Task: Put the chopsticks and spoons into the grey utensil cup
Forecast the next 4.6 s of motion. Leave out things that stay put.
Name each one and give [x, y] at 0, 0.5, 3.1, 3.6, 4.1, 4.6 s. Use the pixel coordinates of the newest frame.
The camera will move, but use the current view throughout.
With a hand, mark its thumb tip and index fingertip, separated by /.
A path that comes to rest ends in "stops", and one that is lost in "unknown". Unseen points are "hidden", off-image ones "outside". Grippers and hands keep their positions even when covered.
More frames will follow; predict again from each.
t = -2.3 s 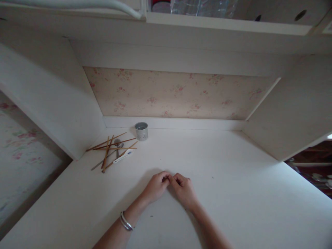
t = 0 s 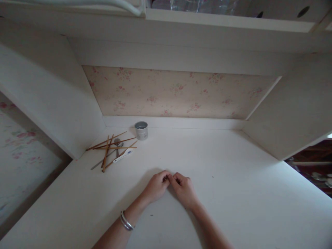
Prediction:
light wooden chopstick: [106, 154] [106, 154] hidden [114, 168] [123, 189] [122, 189]
light wooden chopstick: [118, 148] [118, 148] hidden [126, 160] [138, 177] [139, 176]
light wooden chopstick: [107, 140] [107, 140] hidden [111, 152] [119, 165] [119, 166]
dark wooden chopstick: [115, 143] [115, 143] hidden [120, 151] [131, 163] [135, 163]
dark wooden chopstick: [107, 151] [107, 151] hidden [113, 155] [121, 172] [120, 174]
light wooden chopstick: [120, 156] [120, 156] hidden [125, 160] [134, 172] [135, 172]
white ceramic spoon: [124, 154] [124, 154] [124, 154] [130, 160] [140, 177] [141, 179]
long metal spoon: [108, 156] [108, 156] hidden hidden [128, 172] [128, 172]
short metal spoon: [117, 146] [117, 146] hidden [123, 158] [131, 173] [132, 175]
right hand: [170, 175]/[172, 185] [170, 175]/[172, 185] [171, 164]/[169, 161] [178, 175]/[176, 176] [178, 177]/[176, 178] [158, 157]/[158, 148]

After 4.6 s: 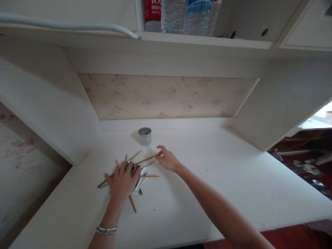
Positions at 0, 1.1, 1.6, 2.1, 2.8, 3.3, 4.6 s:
grey utensil cup: [145, 136] [178, 151] [182, 163] [181, 165] [175, 167] stops
light wooden chopstick: [127, 188] [125, 189] [127, 188] [125, 189] [124, 187] [146, 156] [175, 154]
light wooden chopstick: [140, 176] [141, 177] [152, 176] stops
light wooden chopstick: [121, 167] [123, 168] [116, 158] stops
dark wooden chopstick: [123, 174] [123, 181] [125, 184] stops
left hand: [139, 170]/[134, 163] [130, 169]/[129, 165] [122, 170]/[121, 168] [119, 173]/[119, 173] [123, 171]/[123, 172] [140, 143]/[139, 142] [182, 176]/[168, 154]
right hand: [157, 156]/[156, 148] [183, 153]/[181, 152] [190, 171]/[188, 164] [185, 176]/[188, 163] [173, 178]/[179, 167] stops

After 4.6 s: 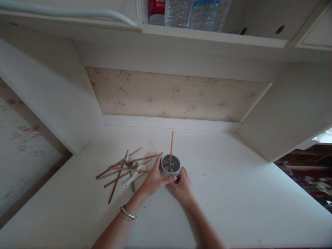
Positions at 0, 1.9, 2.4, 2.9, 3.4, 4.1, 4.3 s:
light wooden chopstick: [130, 169] [157, 151] [178, 154] [174, 153] stops
right hand: [169, 178]/[172, 167] [160, 156]/[159, 150] [178, 151]/[174, 153] [174, 153]/[170, 159] [174, 153]/[171, 157] [172, 156]/[169, 164] [173, 156]/[169, 160]

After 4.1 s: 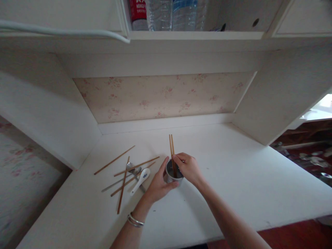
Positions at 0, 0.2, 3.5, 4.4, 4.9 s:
dark wooden chopstick: [137, 166] [137, 166] [137, 166] [135, 167] [132, 155]
left hand: [178, 184]/[168, 157] [177, 182]/[168, 157] [180, 173]/[171, 156] [174, 172]/[173, 163] [180, 182]/[174, 162]
right hand: [174, 156]/[172, 164] [175, 155]/[172, 161] [172, 179]/[176, 161] [144, 167]/[143, 167] [138, 157]/[137, 156]

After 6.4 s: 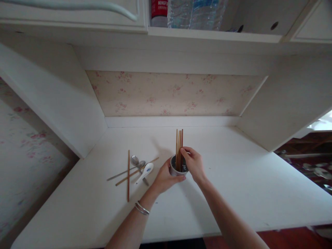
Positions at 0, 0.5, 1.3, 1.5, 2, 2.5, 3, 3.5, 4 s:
dark wooden chopstick: [129, 176] [129, 176] [128, 176] [128, 175] [135, 165] [170, 137] [176, 147] stops
left hand: [186, 178]/[180, 158] [187, 177]/[183, 158] [132, 165]/[127, 170] [131, 166]/[127, 171] [139, 154]/[137, 161] [171, 133]/[169, 133] [177, 148]/[177, 149] [177, 153]/[176, 153] [190, 179]/[179, 156]
right hand: [181, 148]/[180, 149] [180, 169]/[187, 152] [174, 176]/[181, 160] unknown

